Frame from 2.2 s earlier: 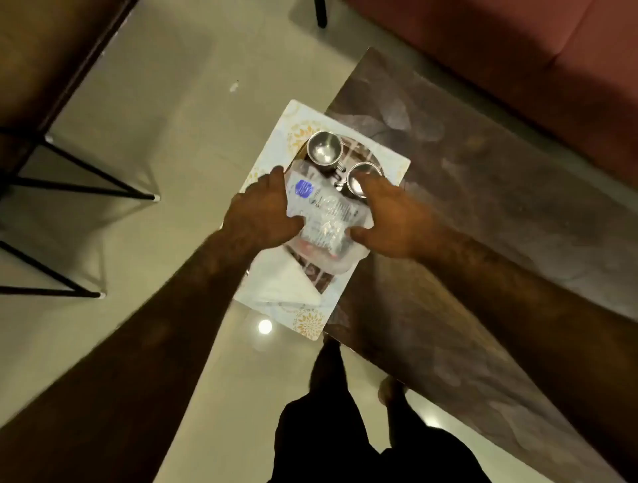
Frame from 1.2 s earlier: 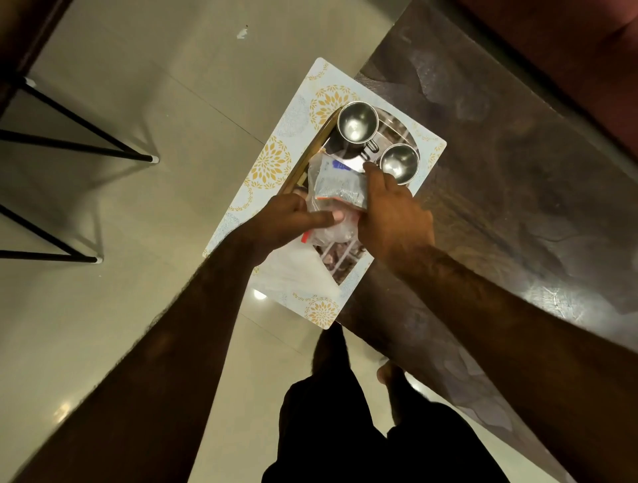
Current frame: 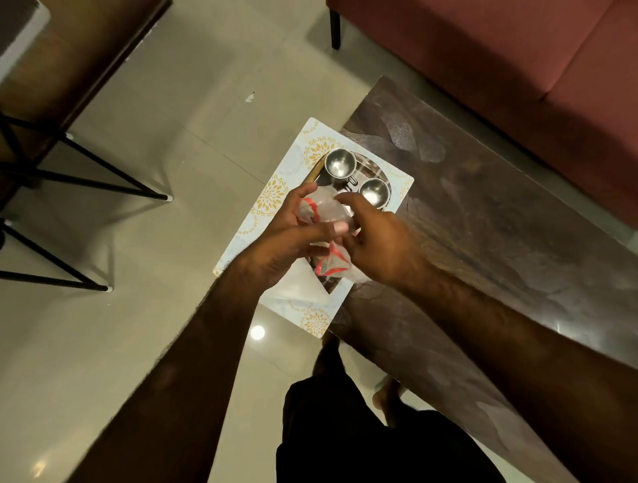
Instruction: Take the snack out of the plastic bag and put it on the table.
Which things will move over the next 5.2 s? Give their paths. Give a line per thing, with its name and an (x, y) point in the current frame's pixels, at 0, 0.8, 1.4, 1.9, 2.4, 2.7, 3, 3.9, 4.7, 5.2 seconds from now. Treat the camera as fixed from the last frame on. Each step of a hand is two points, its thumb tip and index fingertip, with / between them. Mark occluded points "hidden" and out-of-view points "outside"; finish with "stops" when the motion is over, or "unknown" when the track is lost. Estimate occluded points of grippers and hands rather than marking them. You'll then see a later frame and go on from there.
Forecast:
clear plastic bag with red rim: (327, 221) (333, 231) (359, 238) (351, 226) (355, 239) (344, 234) (330, 226) (320, 240) (321, 233) (335, 237)
orange Kurkure snack packet: hidden hidden (349, 228) (328, 213) (322, 223) (317, 225) (418, 195) (407, 241) (388, 244) (388, 244)
pink Tedhe Medhe snack packet: hidden hidden (313, 231) (313, 231) (313, 231) (313, 231) (313, 231) (313, 231) (313, 231) (300, 226)
left hand: (341, 223)/(327, 196) (314, 178)/(326, 199) (310, 192)/(316, 194) (294, 207)/(298, 203) (289, 208)/(295, 209) (283, 191)/(292, 202) (272, 184)/(283, 197) (257, 200)/(272, 204) (283, 238)/(276, 202) (285, 254)/(280, 213)
right hand: (342, 234)/(338, 197) (342, 232)/(320, 232) (343, 264)/(352, 205) (325, 230)/(356, 208) (332, 229)/(346, 213) (342, 230)/(348, 222) (419, 214)/(418, 192) (414, 261)/(405, 256) (368, 226)/(345, 217) (289, 255)/(301, 226)

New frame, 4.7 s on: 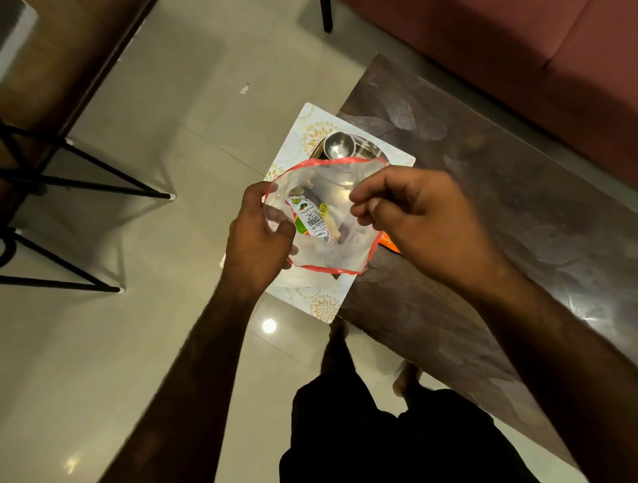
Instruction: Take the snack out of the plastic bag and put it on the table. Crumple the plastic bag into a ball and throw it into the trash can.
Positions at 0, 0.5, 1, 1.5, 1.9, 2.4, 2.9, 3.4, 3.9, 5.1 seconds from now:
clear plastic bag with red rim: (323, 216) (338, 219) (333, 223) (327, 234) (292, 219) (324, 218) (303, 220) (308, 220) (340, 219) (322, 259)
pink Tedhe Medhe snack packet: (310, 215) (302, 212) (297, 212) (311, 222) (333, 223) (439, 229) (399, 281) (378, 261) stops
left hand: (285, 224)/(276, 187) (288, 238)/(280, 198) (280, 242)/(270, 202) (281, 240)/(286, 201) (270, 241)/(282, 199) (260, 233)/(270, 191) (252, 236)/(260, 196) (260, 243)/(261, 203) (252, 208)/(271, 181) (287, 226)/(290, 210)
right hand: (369, 203)/(346, 195) (293, 242)/(304, 213) (288, 221)/(310, 205) (284, 229)/(290, 214) (329, 222)/(320, 204) (453, 246)/(423, 215) (405, 287)/(402, 282) (393, 267)/(391, 260) (369, 271)/(388, 213) (345, 262)/(377, 211)

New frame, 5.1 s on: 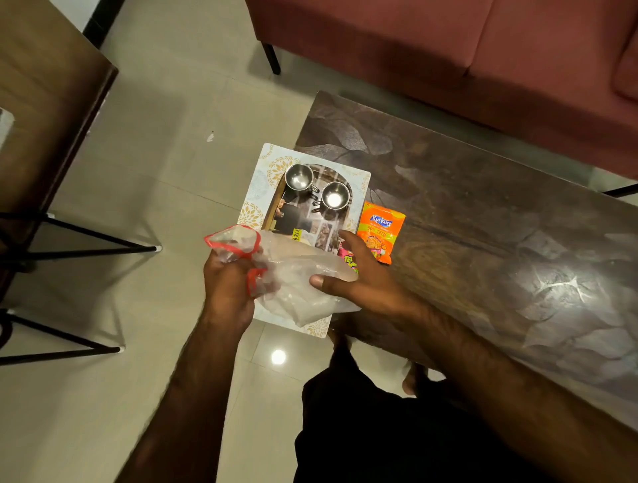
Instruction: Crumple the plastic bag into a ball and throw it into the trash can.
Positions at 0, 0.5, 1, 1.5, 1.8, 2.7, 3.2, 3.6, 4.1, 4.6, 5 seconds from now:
clear plastic bag with red rim: (294, 279) (301, 316) (325, 319) (333, 293) (352, 273) (462, 284) (637, 356) outside outside outside outside
left hand: (260, 257)/(259, 243) (294, 283)/(295, 268) (310, 316)/(311, 287) (330, 286)/(320, 267) (338, 267)/(336, 252) (487, 274)/(476, 272) (601, 365)/(610, 325) outside outside outside outside
right hand: (310, 278)/(334, 229) (278, 300)/(289, 259) (321, 298)/(309, 287) (337, 286)/(335, 245) (339, 300)/(346, 234) (461, 283)/(453, 271) outside/(637, 321) outside outside outside outside

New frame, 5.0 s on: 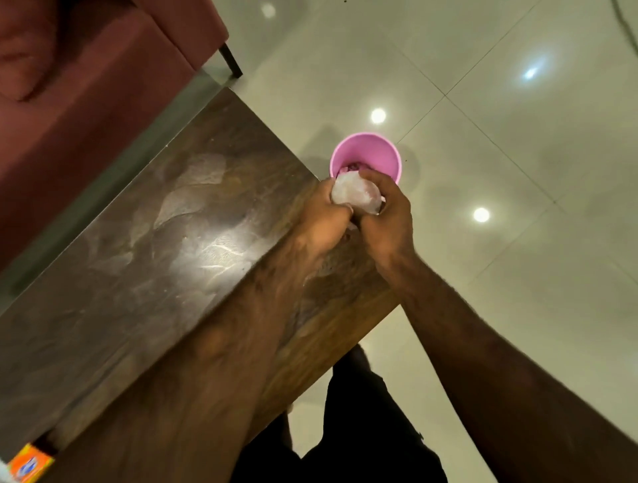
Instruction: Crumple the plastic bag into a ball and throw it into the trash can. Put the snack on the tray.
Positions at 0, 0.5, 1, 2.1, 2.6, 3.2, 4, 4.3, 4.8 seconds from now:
clear plastic bag with red rim: (356, 192) (364, 171) (351, 179) hidden hidden hidden hidden hidden hidden
orange Kurkure snack packet: (30, 465) (30, 465) (30, 465) (30, 465) (30, 465) (30, 465) (30, 465) (37, 473) (62, 456)
left hand: (347, 211)/(353, 184) (352, 186)/(350, 162) (321, 230)/(313, 192) outside outside outside outside outside outside
right hand: (354, 203)/(360, 176) (378, 175)/(398, 152) (341, 220)/(348, 188) outside outside outside outside outside/(30, 478) (57, 475)/(57, 459)

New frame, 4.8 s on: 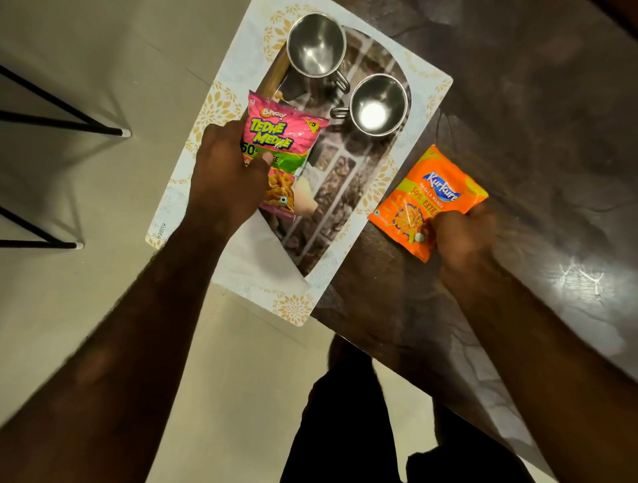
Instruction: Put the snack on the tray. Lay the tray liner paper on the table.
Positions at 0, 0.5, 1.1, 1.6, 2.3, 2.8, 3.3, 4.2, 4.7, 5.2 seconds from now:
orange Kurkure snack packet: (429, 202) (367, 208) (344, 195) (340, 190) (380, 204) (387, 207) (382, 196) stops
pink Tedhe Medhe snack packet: (276, 152) (280, 154) (270, 153) (324, 171) stops
white floral tray liner paper: (299, 151) (299, 151) (299, 151) (307, 169) (250, 141) (144, 94) outside (511, 184) (593, 251) (567, 256)
oval printed serving tray: (311, 159) (311, 159) (311, 159) (303, 175) (349, 186) (355, 189) (367, 178) stops
left hand: (262, 152)/(252, 130) (256, 142)/(243, 115) (223, 153)/(242, 159) (213, 140)/(201, 123) (164, 106)/(165, 83) outside unknown
right hand: (436, 223)/(433, 201) (381, 233)/(369, 199) (342, 204)/(349, 190) (335, 198)/(337, 185) (376, 213)/(375, 200) (390, 219)/(388, 213) (512, 100)/outside unknown

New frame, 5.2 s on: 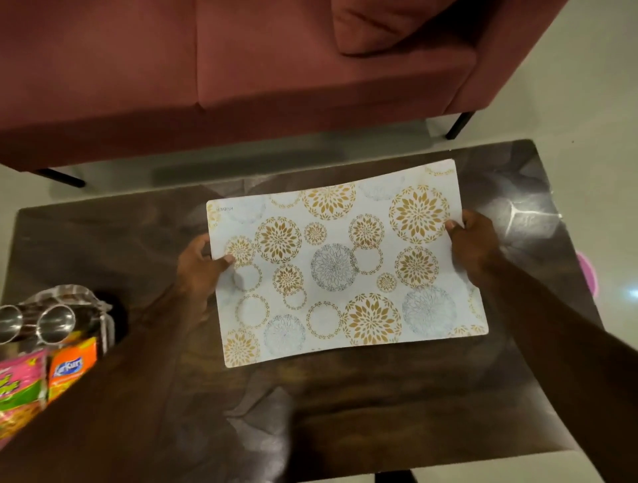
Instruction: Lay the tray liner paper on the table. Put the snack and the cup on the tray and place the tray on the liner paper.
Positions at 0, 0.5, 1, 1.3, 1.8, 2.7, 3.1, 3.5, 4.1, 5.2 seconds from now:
orange Kurkure snack packet: (72, 368) (72, 368) (72, 368) (72, 368) (72, 368) (72, 368) (98, 383) (157, 364) (160, 359) (136, 367)
pink Tedhe Medhe snack packet: (20, 390) (20, 390) (20, 390) (20, 390) (20, 390) (20, 390) (20, 390) (20, 390) (20, 390) (106, 368)
white floral tray liner paper: (341, 265) (358, 257) (368, 252) (375, 246) (389, 248) stops
oval printed serving tray: (55, 354) (55, 354) (55, 354) (55, 354) (55, 354) (85, 382) (102, 382) (162, 358) (162, 355) (135, 359)
white perforated plastic basket: (106, 324) (106, 324) (106, 324) (106, 324) hidden hidden (6, 402) (20, 396) (30, 393) (14, 396)
left hand: (231, 258)/(219, 241) (261, 248)/(252, 231) (297, 297)/(287, 242) (298, 293)/(286, 239) (124, 320)/(129, 309) (11, 415)/(21, 409) (27, 417)/(32, 404) outside outside (98, 379)/(94, 368)
right hand: (452, 219)/(445, 216) (454, 221)/(456, 216) (387, 262)/(414, 225) (382, 264)/(408, 225) (210, 339)/(210, 308) (103, 375)/(91, 371) (133, 371)/(120, 366) (188, 360)/(178, 356) (189, 348)/(181, 352) (137, 350)/(154, 340)

